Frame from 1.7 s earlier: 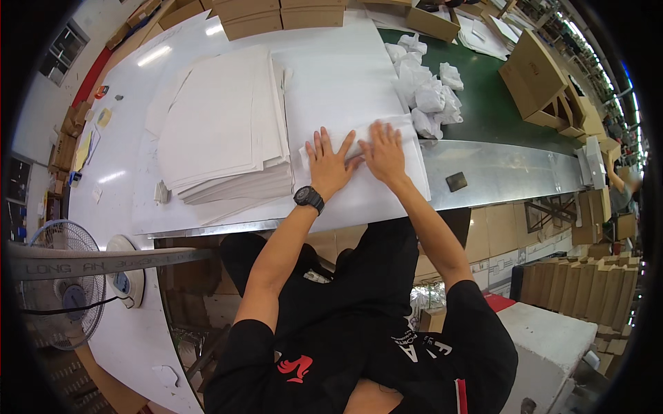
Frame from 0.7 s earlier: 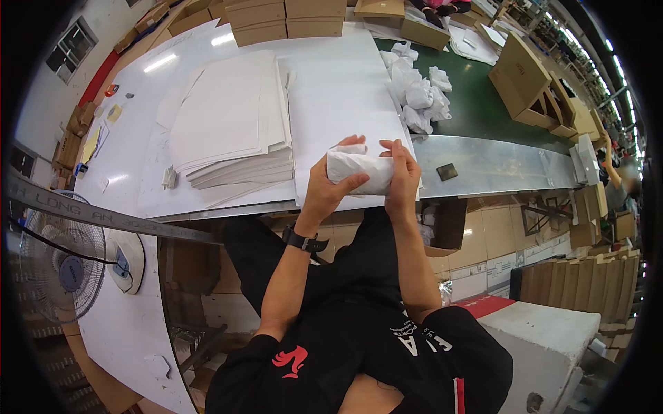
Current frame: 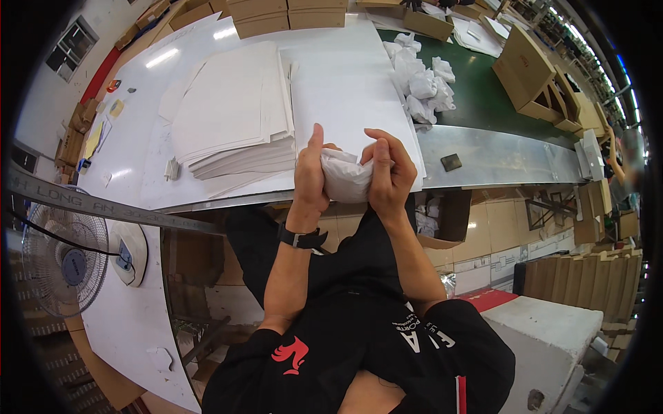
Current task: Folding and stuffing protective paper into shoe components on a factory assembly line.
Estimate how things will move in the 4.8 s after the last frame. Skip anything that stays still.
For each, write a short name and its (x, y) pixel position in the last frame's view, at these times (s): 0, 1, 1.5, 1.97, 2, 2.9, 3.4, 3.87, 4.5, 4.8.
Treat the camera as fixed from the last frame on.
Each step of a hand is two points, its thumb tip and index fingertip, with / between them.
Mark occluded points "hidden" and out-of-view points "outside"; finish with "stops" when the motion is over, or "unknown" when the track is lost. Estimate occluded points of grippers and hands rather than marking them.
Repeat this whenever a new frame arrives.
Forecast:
cream stuffing paper sheet: (230, 103) (230, 103) (230, 103) (244, 93) (235, 93) (266, 78) (324, 143) (374, 120) (368, 116) (365, 118)
white tissue wrapping sheet: (347, 103) (347, 103) (347, 103) (347, 103) (347, 103) (347, 103) (347, 103) (347, 103) (386, 158) (389, 158)
left hand: (307, 127)/(332, 160) (325, 151)/(339, 152) (248, 92)/(239, 84) (214, 95)/(212, 100) (200, 93)/(199, 96) (233, 75)/(232, 87) (316, 95)/(314, 76) (365, 182)/(360, 155) (364, 180)/(356, 150) (359, 184)/(360, 155)
right hand: (379, 143)/(367, 134) (350, 187)/(360, 156) (376, 123)/(392, 109) (367, 142)/(377, 131) (363, 141)/(374, 130) (366, 140)/(378, 130) (322, 161)/(328, 116) (371, 132)/(401, 109) (368, 123)/(396, 111) (368, 125)/(395, 109)

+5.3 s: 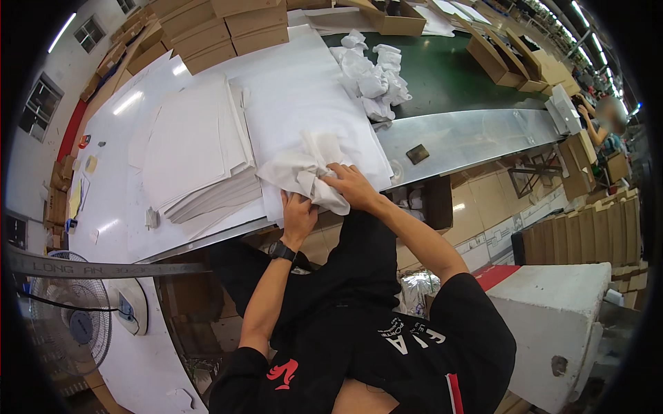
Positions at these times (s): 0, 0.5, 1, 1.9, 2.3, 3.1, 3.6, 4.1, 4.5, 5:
cream stuffing paper sheet: (308, 172) (322, 153) (319, 144) hidden hidden hidden hidden hidden hidden hidden
white tissue wrapping sheet: (316, 155) (316, 156) (318, 148) (316, 149) (310, 149) (292, 133) (298, 163) (309, 212) (297, 246) (311, 227)
left hand: (315, 209)/(316, 195) (317, 165)/(312, 167) (311, 156)/(311, 141) (314, 161)/(308, 148) (312, 158)/(305, 142) (312, 152)/(302, 127) (297, 159)/(273, 150) (304, 192)/(305, 187) (277, 177)/(307, 214) (297, 179)/(336, 177)
right hand: (331, 192)/(321, 178) (335, 164)/(329, 156) (322, 170)/(321, 146) (319, 151)/(329, 139) (328, 155)/(331, 140) (310, 126)/(329, 115) (329, 155)/(317, 136) (351, 166)/(348, 158) (319, 182)/(310, 167) (340, 171)/(340, 143)

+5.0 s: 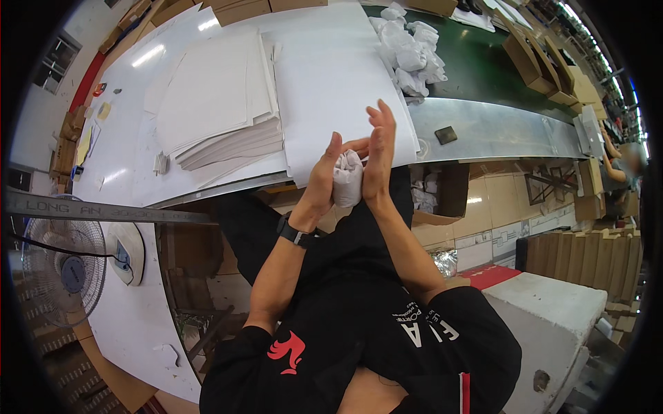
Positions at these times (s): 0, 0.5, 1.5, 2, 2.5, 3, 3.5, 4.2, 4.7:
white tissue wrapping sheet: (347, 179) (334, 166) (439, 32) stops
cream stuffing paper sheet: (218, 93) (218, 93) (218, 93) (218, 93) (218, 93) (218, 93) (218, 93) (219, 80) (216, 85)
left hand: (329, 132)/(368, 139) (298, 135)/(320, 146) (242, 101)/(241, 95) (249, 112)/(248, 104) (225, 118)/(230, 107) (230, 96)/(236, 88) (252, 78)/(253, 70) (183, 80)/(176, 76) (238, 90)/(235, 85)
right hand: (377, 130)/(377, 104) (333, 177)/(341, 149) (271, 193)/(270, 165) (259, 212)/(266, 166) (257, 226)/(258, 154) (261, 212)/(264, 152) (271, 195)/(272, 155) (364, 120)/(371, 108) (362, 119)/(370, 107)

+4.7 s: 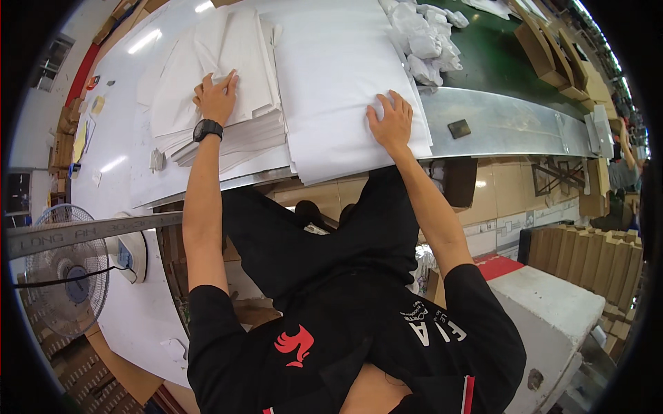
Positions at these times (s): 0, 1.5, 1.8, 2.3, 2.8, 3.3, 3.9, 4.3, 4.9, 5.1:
cream stuffing paper sheet: (212, 75) (321, 123) (408, 63) (388, 95) (381, 87) (349, 135) (373, 113) (357, 96) (349, 96) (349, 108)
white tissue wrapping sheet: (347, 98) (347, 98) (347, 98) (341, 121) (334, 111) (353, 111) (357, 116) (351, 111) (350, 118) (346, 122)
left hand: (237, 80)/(232, 73) (281, 72)/(281, 57) (362, 149)/(356, 126) (370, 162)/(365, 137) (356, 152)/(362, 127) (345, 169)/(344, 144) (363, 131)/(356, 125) (353, 123)/(344, 119) (342, 135)/(344, 114) (344, 131)/(335, 117)
right hand: (372, 110)/(380, 97) (309, 105)/(303, 68) (398, 72)/(414, 56) (383, 111)/(400, 98) (384, 91)/(401, 85) (366, 159)/(348, 140) (382, 131)/(391, 106) (356, 151)/(358, 123) (356, 136)/(356, 111) (356, 128)/(364, 109)

